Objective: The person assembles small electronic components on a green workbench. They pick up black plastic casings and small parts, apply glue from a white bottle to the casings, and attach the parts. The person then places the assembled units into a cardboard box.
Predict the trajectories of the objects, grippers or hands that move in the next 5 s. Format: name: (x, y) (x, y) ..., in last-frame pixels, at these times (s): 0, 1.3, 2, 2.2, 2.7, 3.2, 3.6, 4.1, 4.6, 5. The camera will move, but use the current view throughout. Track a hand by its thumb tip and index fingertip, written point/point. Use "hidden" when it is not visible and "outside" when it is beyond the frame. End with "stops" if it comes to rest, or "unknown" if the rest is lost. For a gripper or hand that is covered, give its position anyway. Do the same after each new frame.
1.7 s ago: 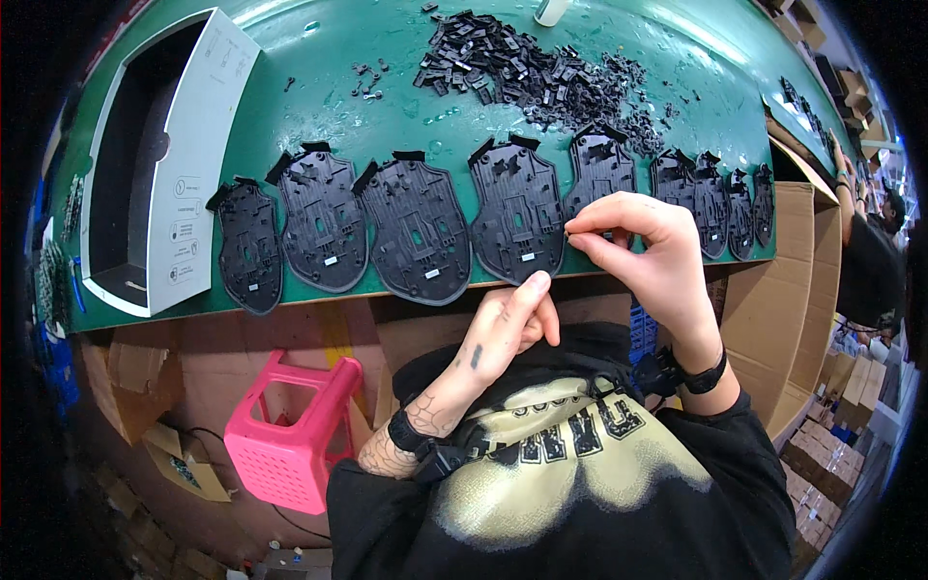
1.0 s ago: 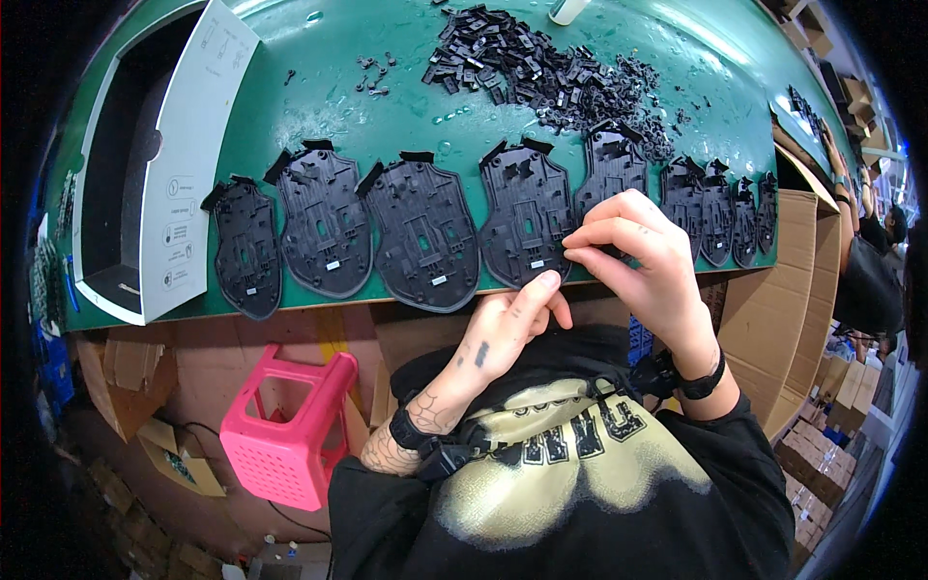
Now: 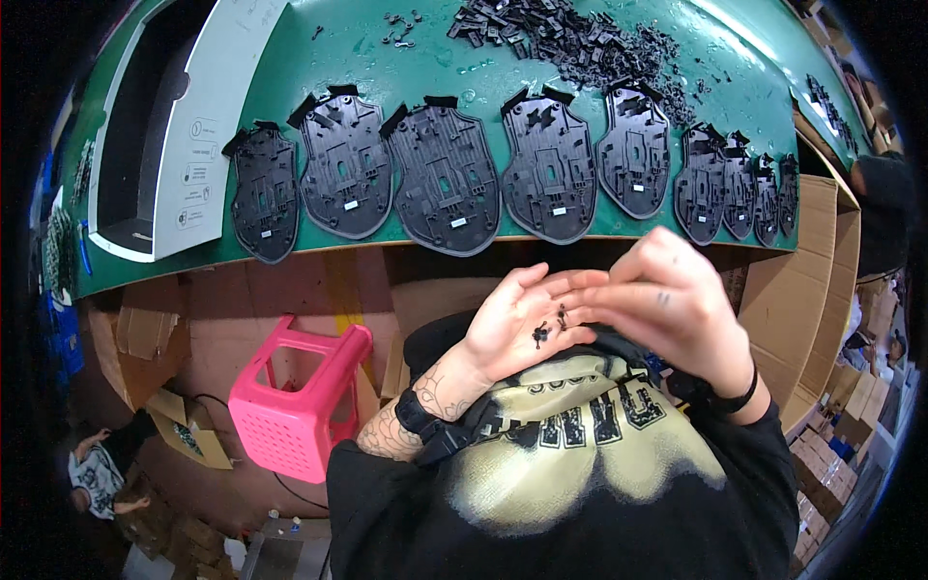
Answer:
handful of tiny black parts: (548, 328) hidden hidden hidden hidden (487, 352) (488, 357) hidden hidden hidden
left hand: (543, 259)/(607, 275) (438, 226)/(483, 270) (459, 227)/(500, 263) (457, 228)/(498, 264) (453, 254)/(491, 284) (441, 286)/(517, 250) (439, 289)/(510, 252) (367, 249)/(420, 269) (383, 205)/(402, 208) (389, 200)/(404, 203)
right hand: (609, 315)/(603, 296) (517, 209)/(510, 191) (521, 206)/(517, 191) (516, 207)/(515, 191) (525, 217)/(525, 202) (519, 339)/(509, 324) (521, 345)/(513, 332) (418, 204)/(406, 185) (404, 182)/(399, 170) (402, 174)/(406, 165)

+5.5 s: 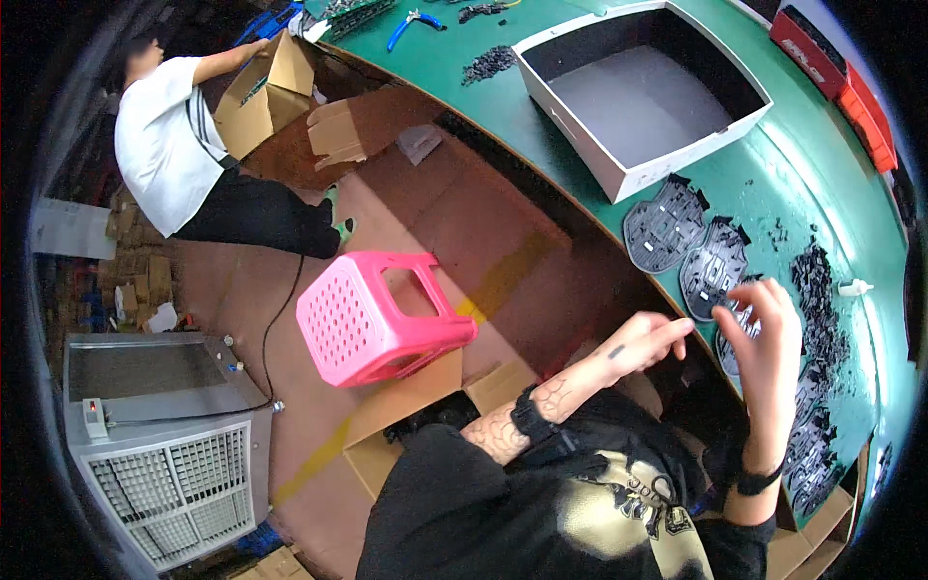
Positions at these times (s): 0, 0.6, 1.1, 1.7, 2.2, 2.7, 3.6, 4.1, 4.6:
small white glue bottle: (853, 289) (853, 289) (853, 289) (853, 289) (853, 289) (853, 289) (844, 279) (880, 450) (805, 532)
left hand: (682, 321)/(681, 345) (661, 350)/(693, 355) (656, 332)/(684, 342) (616, 262)/(623, 290) (640, 260)/(641, 289) (644, 263)/(645, 291) (797, 213)/(772, 247) (812, 276)/(820, 241) (688, 325)/(699, 287)
right hand: (723, 318)/(738, 307) (649, 401)/(651, 388) (660, 387)/(660, 375) (713, 291)/(711, 280) (681, 261)/(684, 254) (675, 263)/(680, 260) (829, 290)/(848, 267) (869, 460)/(879, 440) (808, 537)/(805, 531)

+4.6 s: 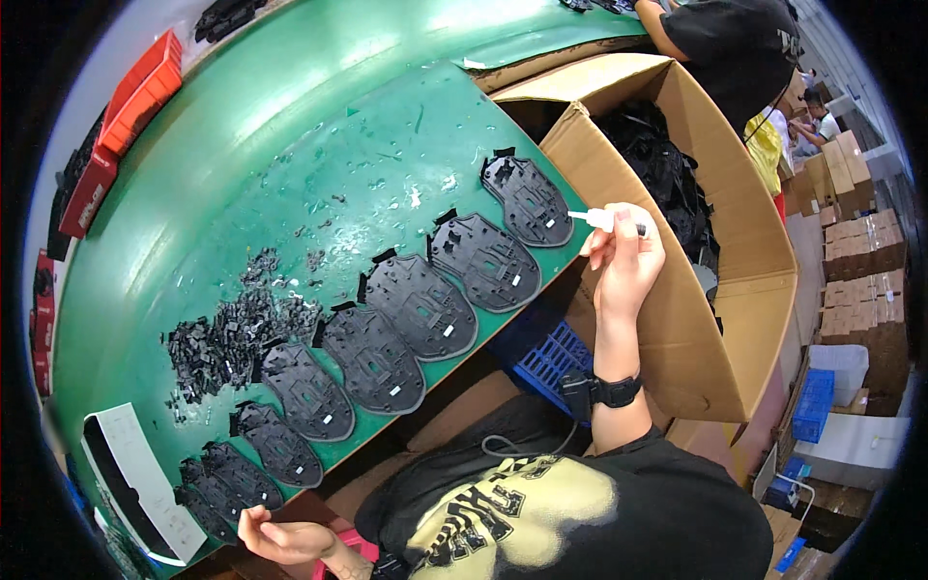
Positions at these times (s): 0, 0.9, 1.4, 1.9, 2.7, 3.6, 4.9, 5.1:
small white glue bottle: (606, 220) (596, 224) (595, 223) (585, 267) (571, 271) (507, 315) (453, 380) (457, 384)
left hand: (261, 529)/(236, 510) (254, 518)/(231, 503) (255, 517)/(233, 501) (254, 519)/(233, 500) (256, 519)/(236, 499) (274, 500)/(266, 486) (297, 488)/(283, 475) (296, 489)/(283, 475)
right hand: (620, 211)/(608, 214) (586, 209)/(597, 216) (583, 207)/(593, 212) (579, 251)/(586, 257) (559, 257)/(569, 259) (482, 311)/(498, 301) (425, 380)/(438, 371) (431, 382)/(442, 373)

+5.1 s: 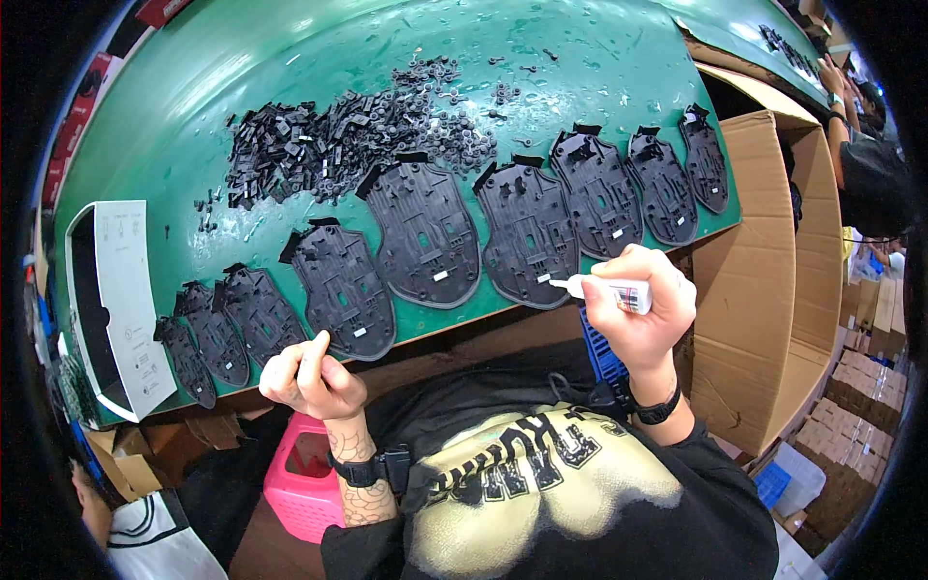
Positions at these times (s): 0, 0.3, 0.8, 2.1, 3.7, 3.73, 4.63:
small white glue bottle: (609, 291) (569, 287) (510, 279) (507, 286) (334, 358) (333, 359) (325, 350)
left hand: (323, 356)/(314, 334) (324, 353)/(318, 333) (333, 352)/(333, 331) (338, 353)/(334, 337) (353, 360)/(348, 361) (353, 359)/(347, 362) (346, 368)/(343, 367)
right hand: (577, 279)/(600, 273) (534, 292)/(560, 263) (474, 283)/(496, 262) (469, 288)/(492, 266) (335, 373)/(308, 343) (333, 373)/(307, 343) (324, 364)/(303, 336)

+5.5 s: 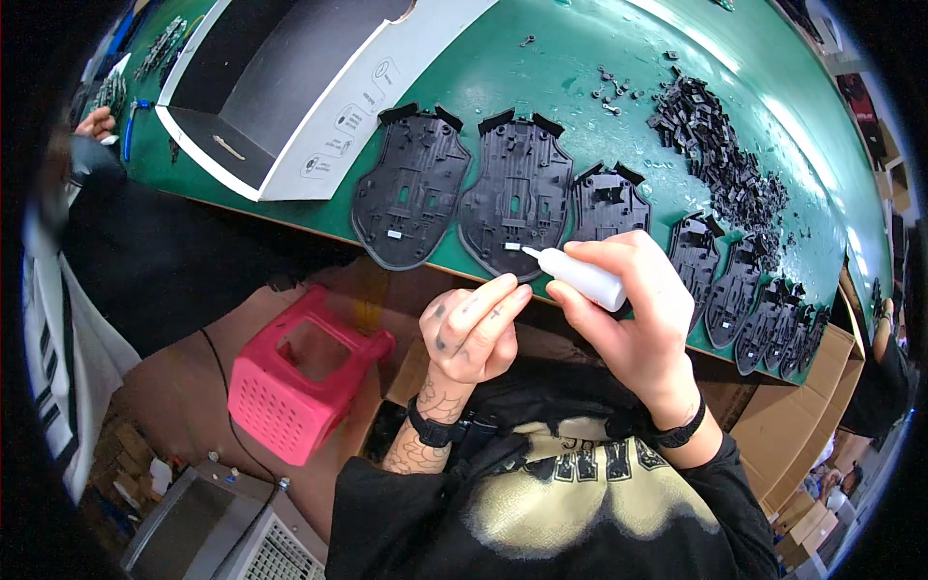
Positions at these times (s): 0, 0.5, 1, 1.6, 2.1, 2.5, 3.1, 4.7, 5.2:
small white glue bottle: (580, 277) (584, 276) (502, 258) (462, 247) (455, 251) (487, 233) (832, 225) (796, 213) (785, 183)
black plastic mouse casing: (410, 188) (410, 188) (410, 188) (410, 188) (410, 188) (410, 188) (410, 188) (465, 161) (532, 231)
left hand: (506, 310)/(521, 288) (508, 309)/(523, 287) (425, 298)/(429, 271) (424, 294)/(426, 268) (424, 294)/(424, 266) (357, 296)/(366, 265) (360, 237)/(375, 254) (437, 106)/(449, 108) (439, 319)/(463, 278)
right hand: (553, 294)/(572, 248) (554, 289)/(572, 245) (474, 285)/(480, 229) (442, 276)/(445, 235) (440, 282)/(446, 239) (482, 273)/(493, 222) (823, 256)/(829, 207) (796, 228)/(814, 233) (791, 205)/(796, 201)

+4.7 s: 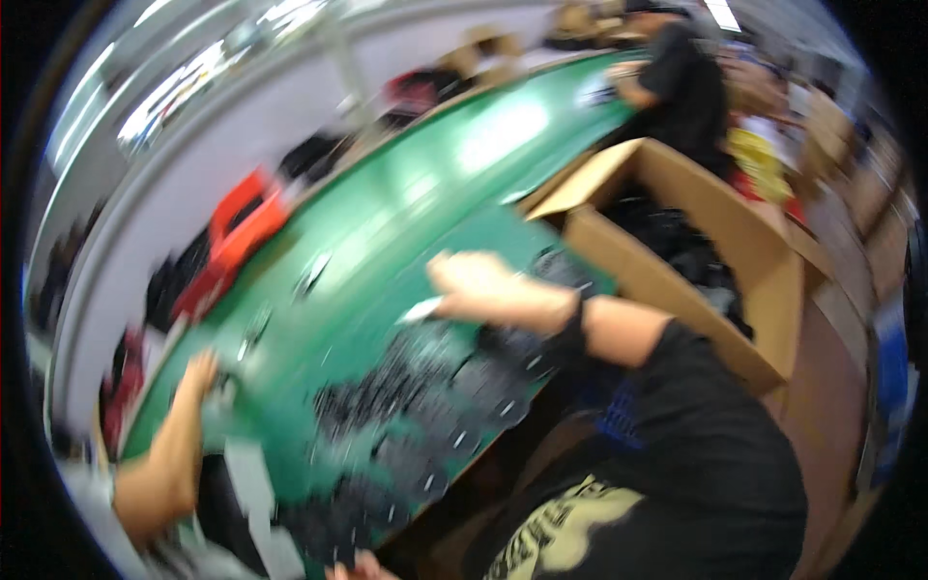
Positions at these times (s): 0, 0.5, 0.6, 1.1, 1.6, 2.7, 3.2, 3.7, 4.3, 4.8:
small white glue bottle: (422, 310) (406, 304) (411, 280) (446, 259) (507, 283) (507, 283) (507, 283) (506, 283) (505, 284) (501, 249)
black plastic mouse casing: (313, 532) (317, 549) (317, 553) (329, 530) (337, 532) (400, 419) (433, 403) (463, 316) (346, 287) (357, 268)
left hand: (293, 517)/(298, 512) outside/(344, 570) outside/(345, 573) (360, 569)/(361, 551) (379, 561)/(364, 542) (434, 436)/(403, 413) (463, 438)/(423, 403) (443, 338)/(420, 302) (338, 299)/(319, 306) (429, 313)/(410, 306)
right hand: (432, 314)/(450, 279) (426, 300)/(423, 293) (426, 285)/(423, 275) (450, 242)/(447, 209) (365, 372)/(366, 364) (433, 403)/(428, 393) (445, 388)/(422, 368) (468, 305)/(444, 289) (525, 279)/(511, 274) (507, 247)/(504, 241)

